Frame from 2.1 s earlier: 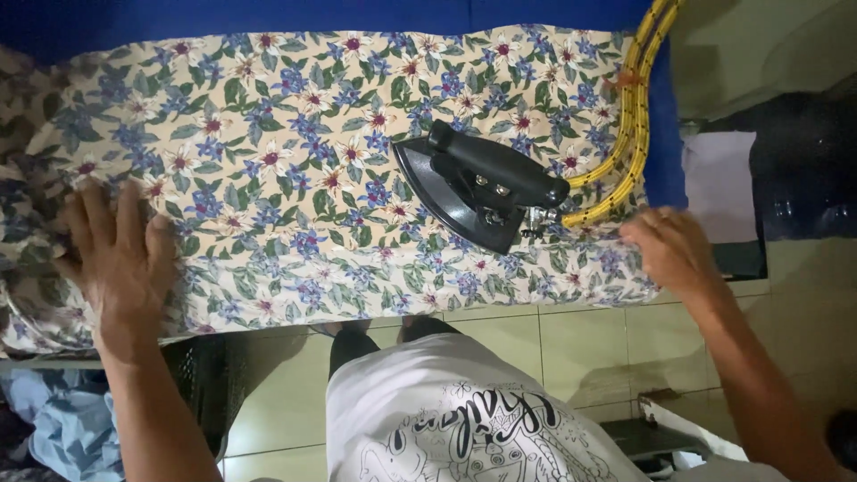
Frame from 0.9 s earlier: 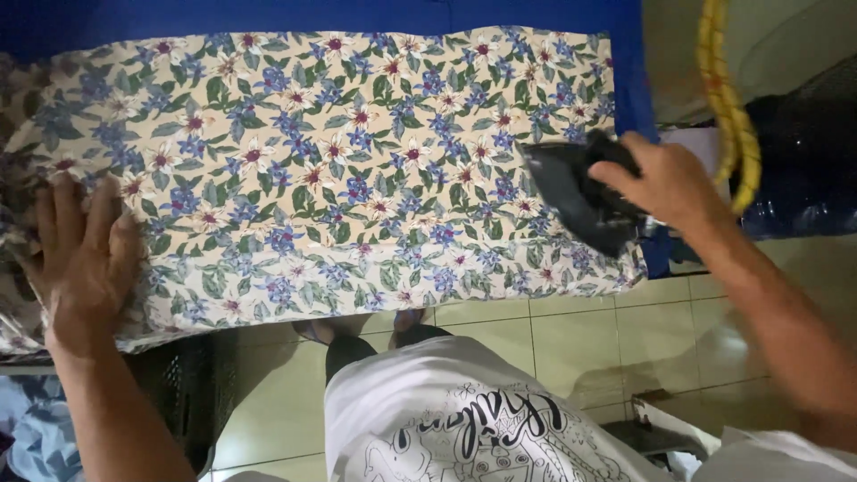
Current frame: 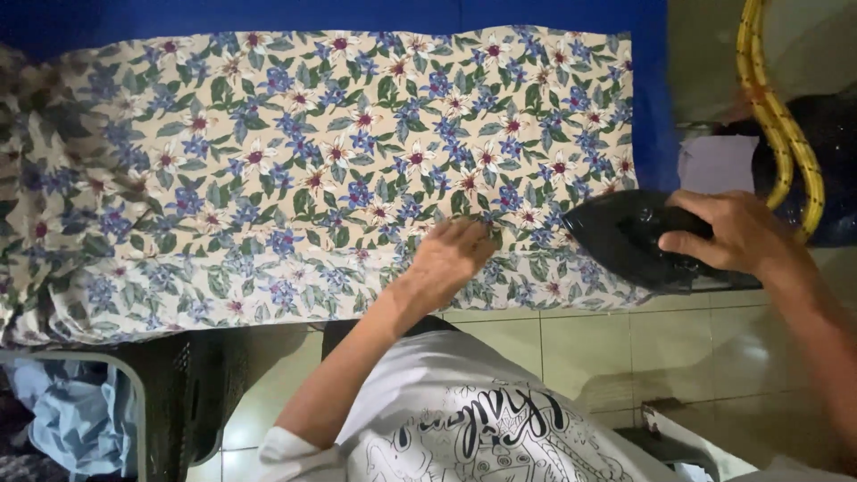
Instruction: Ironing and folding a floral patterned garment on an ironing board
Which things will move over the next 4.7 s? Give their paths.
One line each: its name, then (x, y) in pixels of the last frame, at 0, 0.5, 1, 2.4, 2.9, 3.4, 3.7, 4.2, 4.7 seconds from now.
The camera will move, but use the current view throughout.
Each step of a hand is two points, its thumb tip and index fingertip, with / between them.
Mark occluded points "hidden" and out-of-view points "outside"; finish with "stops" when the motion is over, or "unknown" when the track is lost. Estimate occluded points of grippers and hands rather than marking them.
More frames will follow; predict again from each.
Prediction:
floral patterned shirt: (315, 181) (319, 179) (322, 178) (371, 195) (345, 167) (399, 167) (343, 172) (274, 183) (161, 194)
black steam iron with yellow hose: (649, 241) (648, 246) (556, 252) hidden hidden hidden hidden hidden hidden
left hand: (474, 247)/(485, 247) (461, 246)/(478, 237) (451, 253)/(468, 247) (380, 251)/(368, 201) (434, 256)/(422, 218) (341, 221)/(346, 215) (182, 310)/(139, 303) (108, 316)/(93, 310) outside
right hand: (665, 241)/(668, 206) (667, 255)/(667, 214) (561, 263)/(575, 231) unknown

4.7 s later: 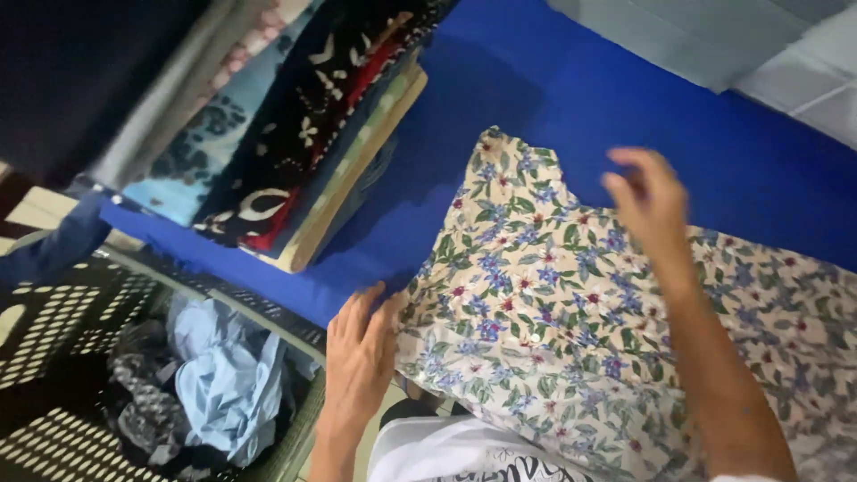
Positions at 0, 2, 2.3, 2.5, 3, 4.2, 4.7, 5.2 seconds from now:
floral patterned shirt: (629, 341) (747, 401) (701, 378) (708, 381) (698, 375) (569, 350) (569, 350) (595, 371)
black steam iron with yellow hose: hidden hidden hidden (766, 308) (612, 245) (443, 260) (509, 306) (495, 315)
left hand: (386, 323)/(398, 299) (542, 214)/(566, 200) (531, 186)/(545, 174) (521, 192)/(538, 176) (503, 217)/(521, 195) (382, 329)/(369, 316) (347, 308)/(346, 308) (358, 311)/(354, 318)

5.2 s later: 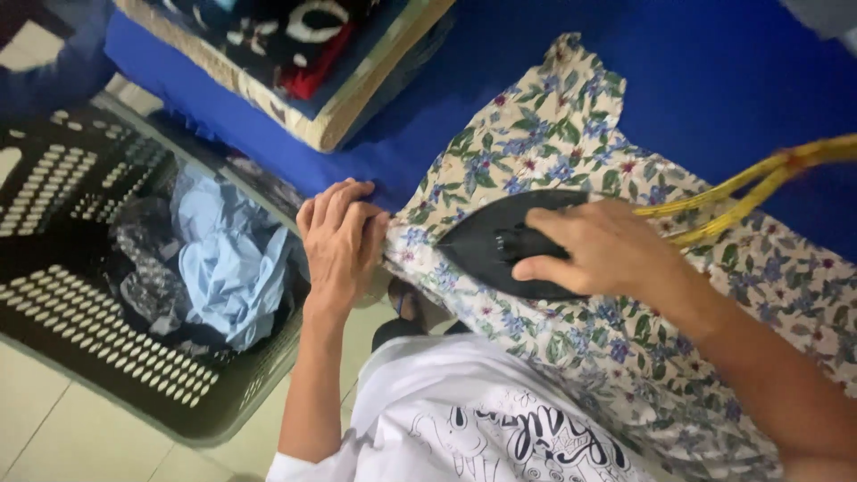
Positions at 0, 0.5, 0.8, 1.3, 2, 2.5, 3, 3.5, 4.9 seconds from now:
floral patterned shirt: (636, 308) (652, 299) (662, 284) (635, 265) (637, 252) (639, 248) (639, 271) (635, 259) (620, 266)
black steam iron with yellow hose: (520, 245) (711, 132) (810, 65) (810, 65) (810, 65) (797, 60) (637, 173) (647, 71) (601, 37)
left hand: (381, 209)/(376, 217) (381, 216)/(381, 216) (429, 199)/(433, 177) (560, 67)/(549, 59) (538, 42)/(551, 16) (557, 24)/(559, 4) (553, 21)/(556, 7) (539, 18)/outside (467, 232)/(474, 207)
right hand: (524, 268)/(539, 244) (741, 69)/(755, 101) (728, 43)/(731, 36) (620, 87)/(622, 70) (635, 58)/(675, 35) outside (672, 136)/(669, 136) (657, 48)/(686, 38) outside

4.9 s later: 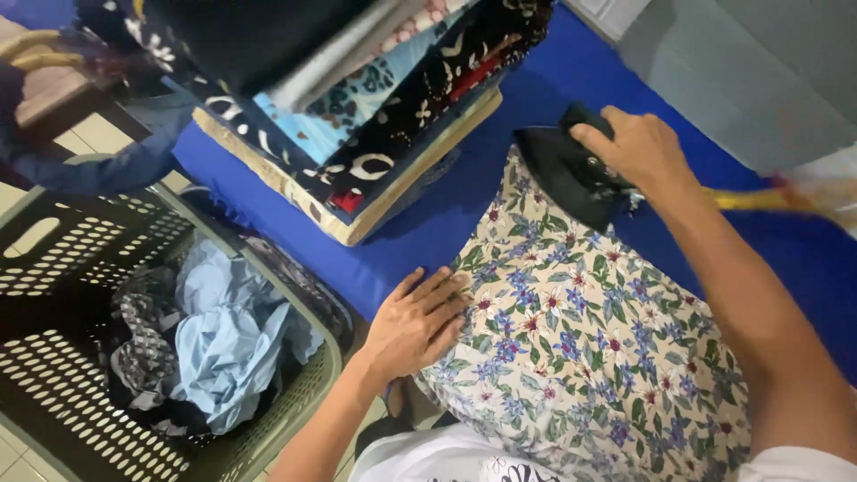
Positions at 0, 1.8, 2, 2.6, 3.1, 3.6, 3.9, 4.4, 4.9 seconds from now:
floral patterned shirt: (609, 348) (609, 348) (609, 348) (634, 399) (636, 377) (655, 377) (664, 380) (662, 390) (665, 388)
black steam iron with yellow hose: (576, 167) outside outside hidden hidden hidden hidden hidden hidden
right hand: (577, 128)/(604, 133) outside outside outside outside outside outside/(856, 393) outside outside

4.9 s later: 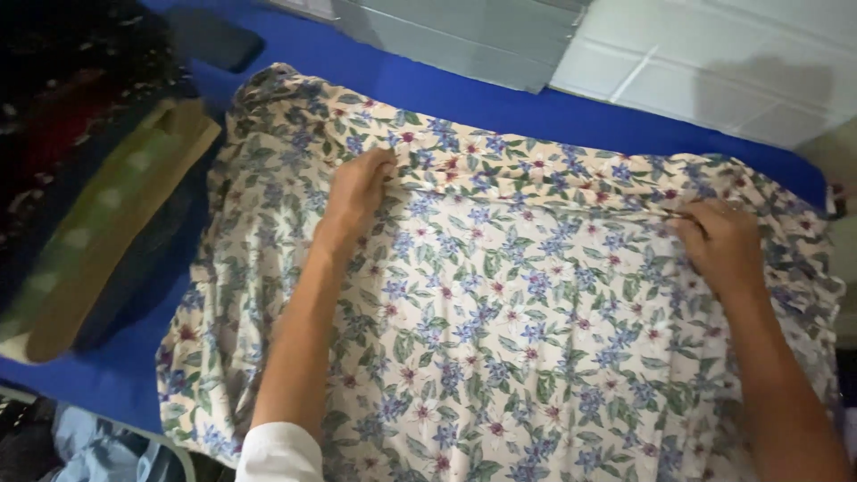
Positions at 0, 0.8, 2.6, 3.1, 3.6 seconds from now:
floral patterned shirt: (502, 301) (473, 301) (490, 290) (473, 265) (422, 299)
left hand: (386, 166)/(396, 163) (428, 209)/(451, 205) (490, 196)/(492, 196) (382, 179)/(386, 171) (214, 429)/(231, 399)
right hand: (672, 218)/(677, 213) (787, 292)/(783, 274) unknown

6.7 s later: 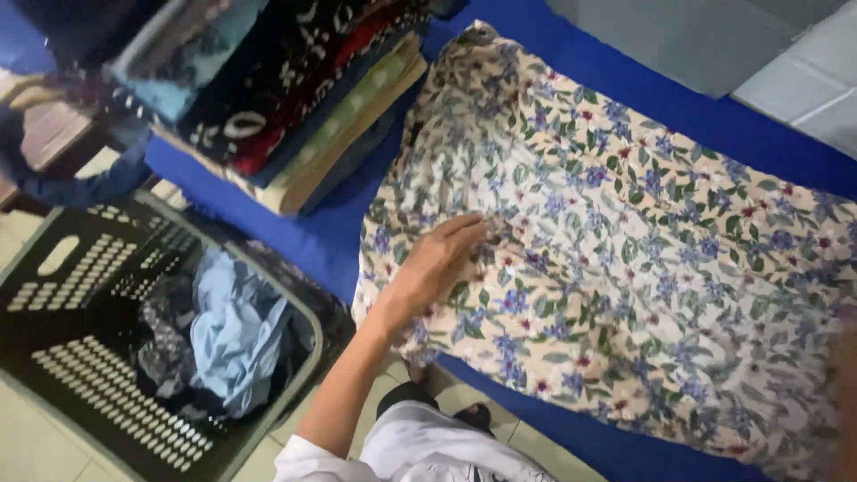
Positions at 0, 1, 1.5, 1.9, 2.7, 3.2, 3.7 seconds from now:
floral patterned shirt: (609, 261) (571, 236) (563, 232) (564, 234) (563, 237) (555, 237) (565, 234)
left hand: (473, 242)/(491, 226) (486, 211)/(487, 209) (484, 201)/(501, 192) (489, 196)/(501, 190) (487, 194)/(497, 191) (487, 198)/(496, 192) (497, 199)/(502, 196)

